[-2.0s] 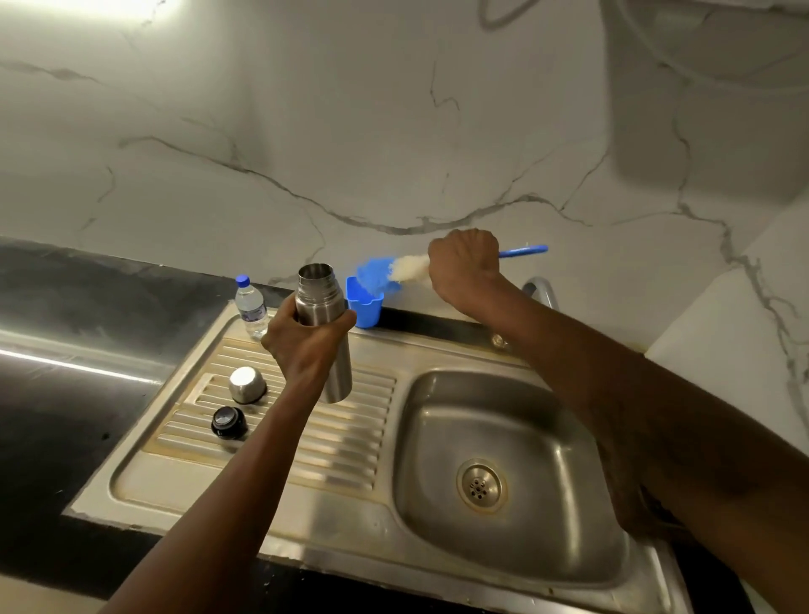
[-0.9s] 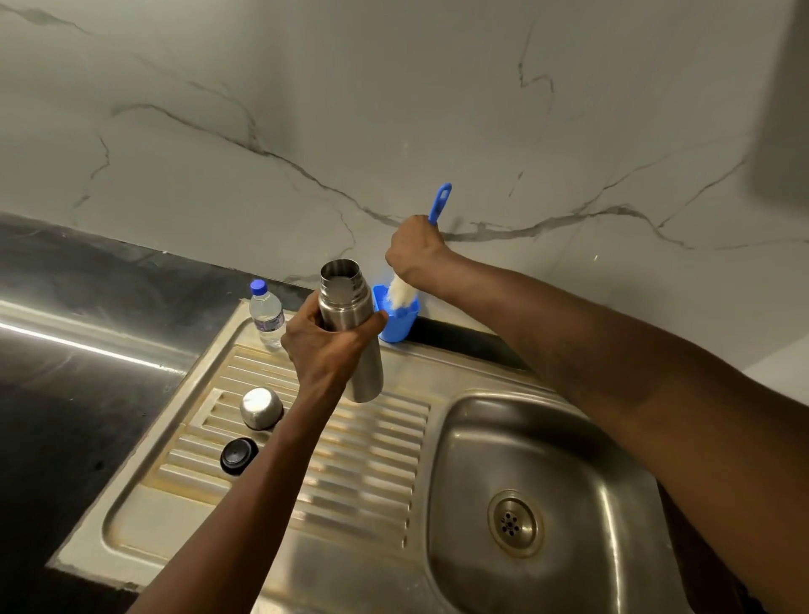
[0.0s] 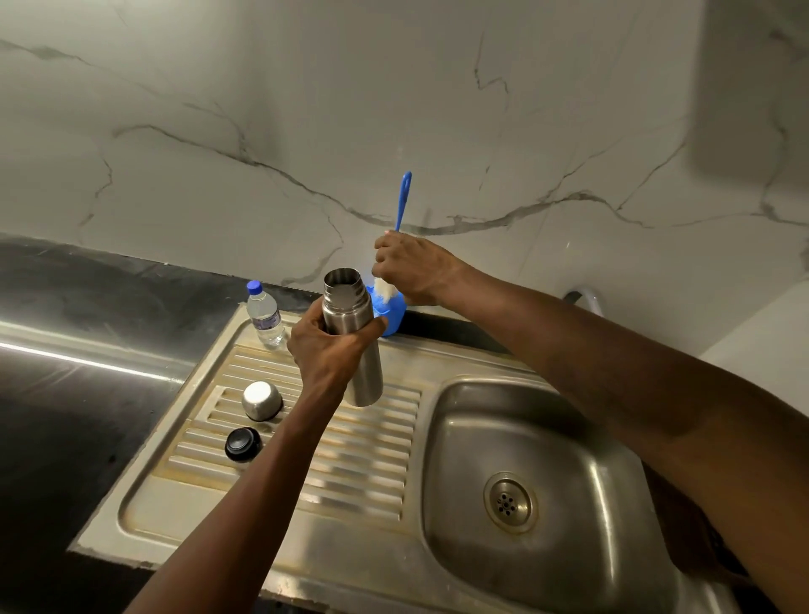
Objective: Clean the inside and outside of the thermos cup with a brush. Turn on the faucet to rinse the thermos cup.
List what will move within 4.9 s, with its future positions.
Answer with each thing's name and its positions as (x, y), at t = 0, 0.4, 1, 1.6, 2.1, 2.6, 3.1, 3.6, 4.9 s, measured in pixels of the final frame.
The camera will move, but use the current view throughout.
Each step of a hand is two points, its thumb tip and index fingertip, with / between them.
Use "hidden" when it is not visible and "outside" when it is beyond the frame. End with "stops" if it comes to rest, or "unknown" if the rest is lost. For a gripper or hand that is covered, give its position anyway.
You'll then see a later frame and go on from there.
stainless steel thermos: (354, 339) (411, 352) (564, 455) (581, 450) (559, 446) (548, 439) (548, 431) (546, 436) (565, 431)
small chrome faucet handle: hidden (553, 351) (563, 360) (555, 345) (537, 352) stops
left hand: (385, 322)/(354, 305) (450, 345)/(420, 319) (564, 365)/(554, 373) (558, 347)/(548, 367) (559, 376)/(557, 402) (576, 423)/(553, 441) (543, 369)/(537, 380) (533, 352)/(529, 356) (597, 387)/(580, 398)
right hand: (403, 277)/(393, 274) (426, 374)/(413, 294) (540, 441)/(570, 409) (561, 436)/(586, 412) (562, 407)/(580, 393) (580, 401)/(564, 416) (560, 406)/(569, 403) (549, 405)/(565, 398) (572, 421)/(550, 427)

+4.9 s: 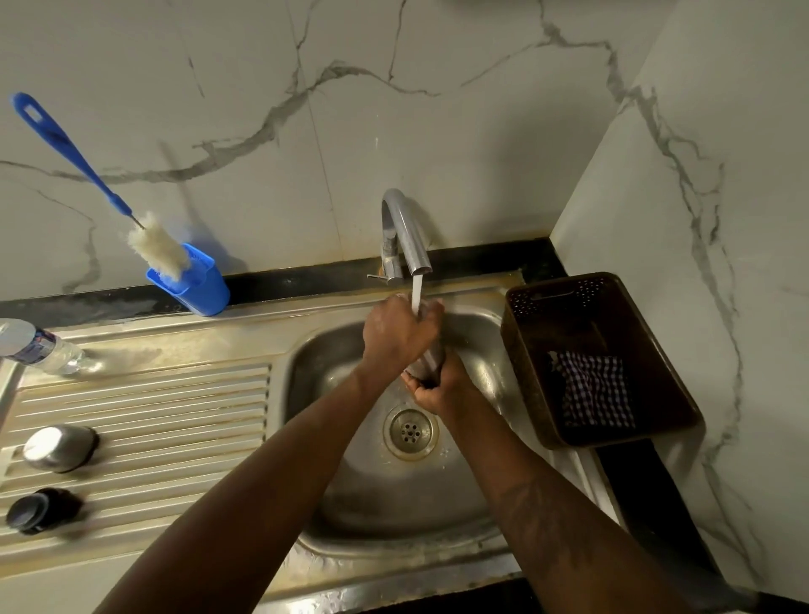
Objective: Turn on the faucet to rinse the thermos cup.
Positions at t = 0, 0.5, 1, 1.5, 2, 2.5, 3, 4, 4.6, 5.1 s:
stainless steel thermos: (425, 354) (430, 349) (404, 351) (389, 385) (382, 383) (399, 379) (395, 383) (416, 361) (411, 388) (413, 387)
left hand: (437, 301)/(425, 317) (423, 338)/(415, 343) (401, 392)/(393, 340) (406, 413)/(385, 380) (394, 418)/(383, 373) (427, 394)/(403, 360) (421, 406)/(408, 369) (418, 382)/(411, 359) (372, 273)/(383, 276) (387, 265)/(381, 260)
right hand: (435, 339)/(419, 352) (433, 315)/(432, 335) (384, 316)/(396, 335) (410, 322)/(412, 328) (391, 318)/(396, 324) (393, 316)/(399, 325) (366, 362)/(385, 341) (385, 361)/(399, 337) (389, 379)/(399, 365) (390, 378)/(400, 364)

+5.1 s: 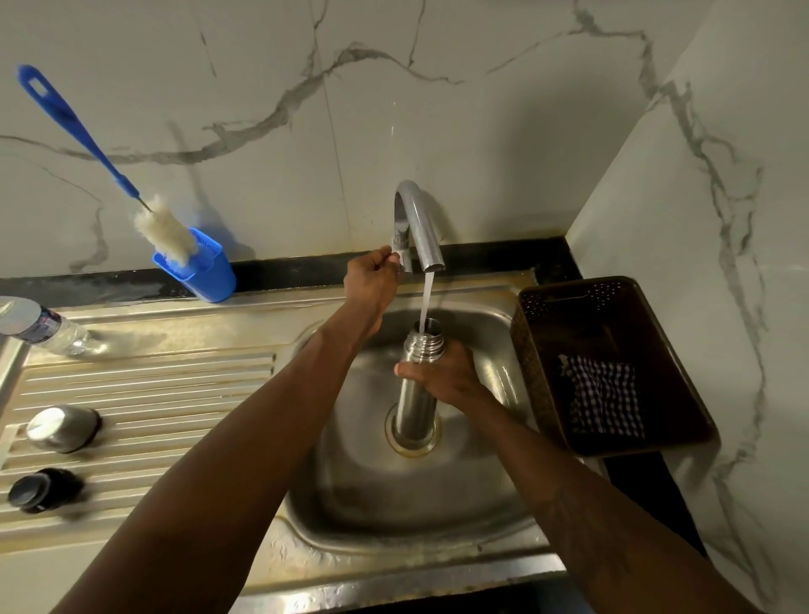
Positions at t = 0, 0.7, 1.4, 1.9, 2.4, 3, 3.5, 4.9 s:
stainless steel thermos: (418, 385) (420, 380) (432, 346) (439, 361) (434, 372) (425, 375) (449, 368) (401, 320)
left hand: (397, 259)/(391, 253) (393, 262)/(392, 256) (439, 331)/(441, 307) (433, 309)/(444, 308) (444, 302)/(447, 293) (441, 287)/(420, 301) (444, 301)/(427, 311) (374, 340)/(409, 335)
right hand: (395, 374)/(406, 360) (398, 369)/(408, 356) (404, 352)/(422, 333) (399, 346)/(414, 320) (411, 326)/(407, 311) (402, 367)/(404, 346) (429, 341)/(407, 370) (370, 306)/(399, 277)

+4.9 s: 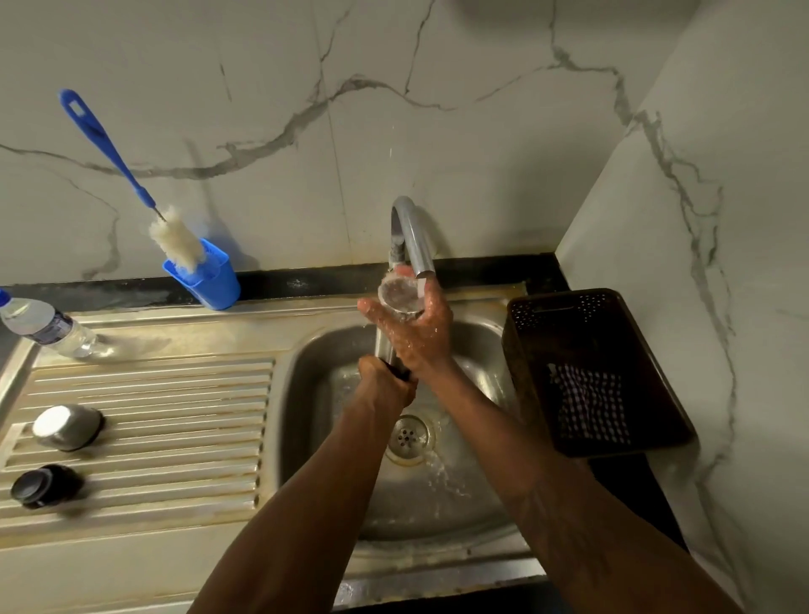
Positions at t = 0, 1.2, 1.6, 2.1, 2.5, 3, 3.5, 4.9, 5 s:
stainless steel thermos: (396, 327) (404, 337) (406, 344) (417, 348) (426, 371) (431, 377) (419, 338) (427, 378) (429, 383)
left hand: (370, 347)/(404, 343) (381, 295)/(392, 314) (426, 326)/(428, 329) (407, 296)/(384, 311) (440, 308)/(435, 308) (418, 307)/(407, 300) (417, 287)/(406, 283) (408, 285)/(413, 290) (406, 290)/(409, 286)
right hand: (365, 310)/(393, 284) (437, 321)/(441, 316) (434, 386)/(441, 352) (443, 405)/(450, 368) (421, 423)/(407, 400) (397, 378)/(409, 358) (392, 355)/(404, 329) (395, 384)/(415, 351) (397, 385)/(420, 358)

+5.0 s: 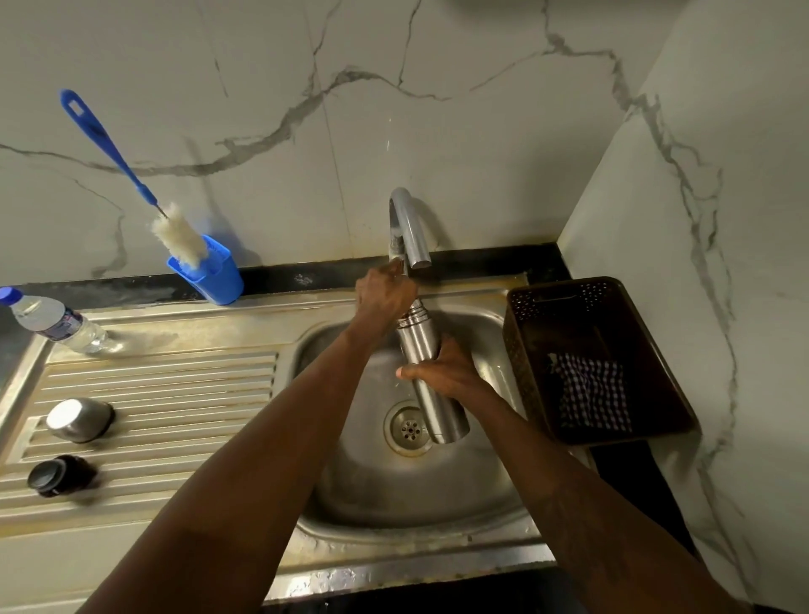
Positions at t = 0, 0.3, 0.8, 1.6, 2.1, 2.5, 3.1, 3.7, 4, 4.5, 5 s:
stainless steel thermos: (430, 373) (443, 403) (425, 424) (384, 448) (221, 413) outside outside outside outside stops
left hand: (405, 282)/(409, 278) (380, 338)/(377, 340) (367, 388)/(365, 408) (339, 421)/(347, 437) (172, 432)/(180, 392) outside outside outside outside outside (41, 514)/(33, 490)
right hand: (397, 376)/(421, 349) (399, 392)/(427, 388) (373, 417)/(404, 427) (334, 432)/(358, 440) (146, 463)/(188, 401) outside outside outside outside (12, 484)/(13, 450) (39, 510)/(28, 469)

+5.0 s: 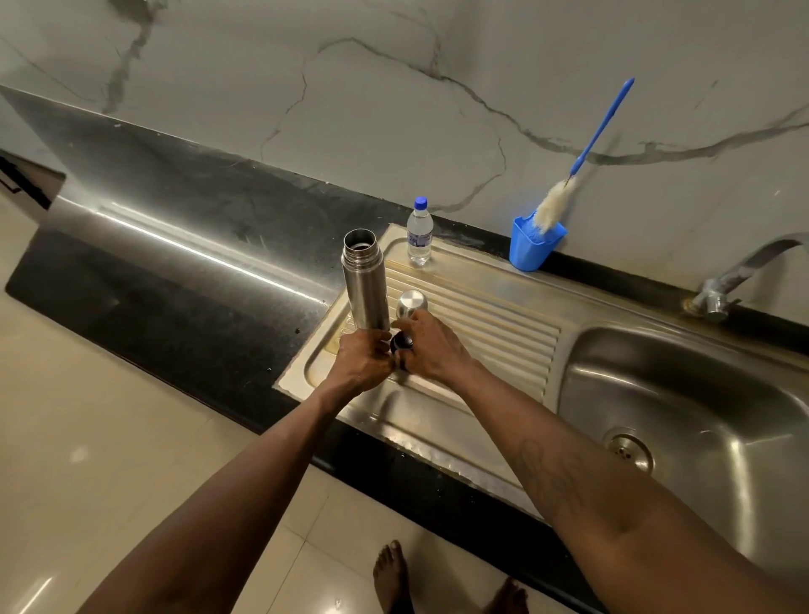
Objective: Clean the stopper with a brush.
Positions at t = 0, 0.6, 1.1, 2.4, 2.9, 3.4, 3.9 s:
blue and white bottle brush: (568, 180) (568, 180) (568, 180) (570, 169) (671, 161) (687, 274) (680, 368)
black thermos stopper: (399, 344) (482, 315) (521, 280) hidden (526, 233) (548, 292) (568, 309)
left hand: (396, 358)/(387, 340) (474, 301)/(483, 316) (522, 258)/(529, 266) (549, 236)/(517, 230) (564, 231)/(536, 236) (578, 280)/(565, 271) (590, 285)/(581, 286)
right hand: (397, 356)/(393, 325) (487, 318)/(489, 300) (563, 255)/(569, 251) (571, 158)/(568, 170) (681, 153)/(672, 154) (671, 299)/(657, 257) (670, 344)/(661, 314)

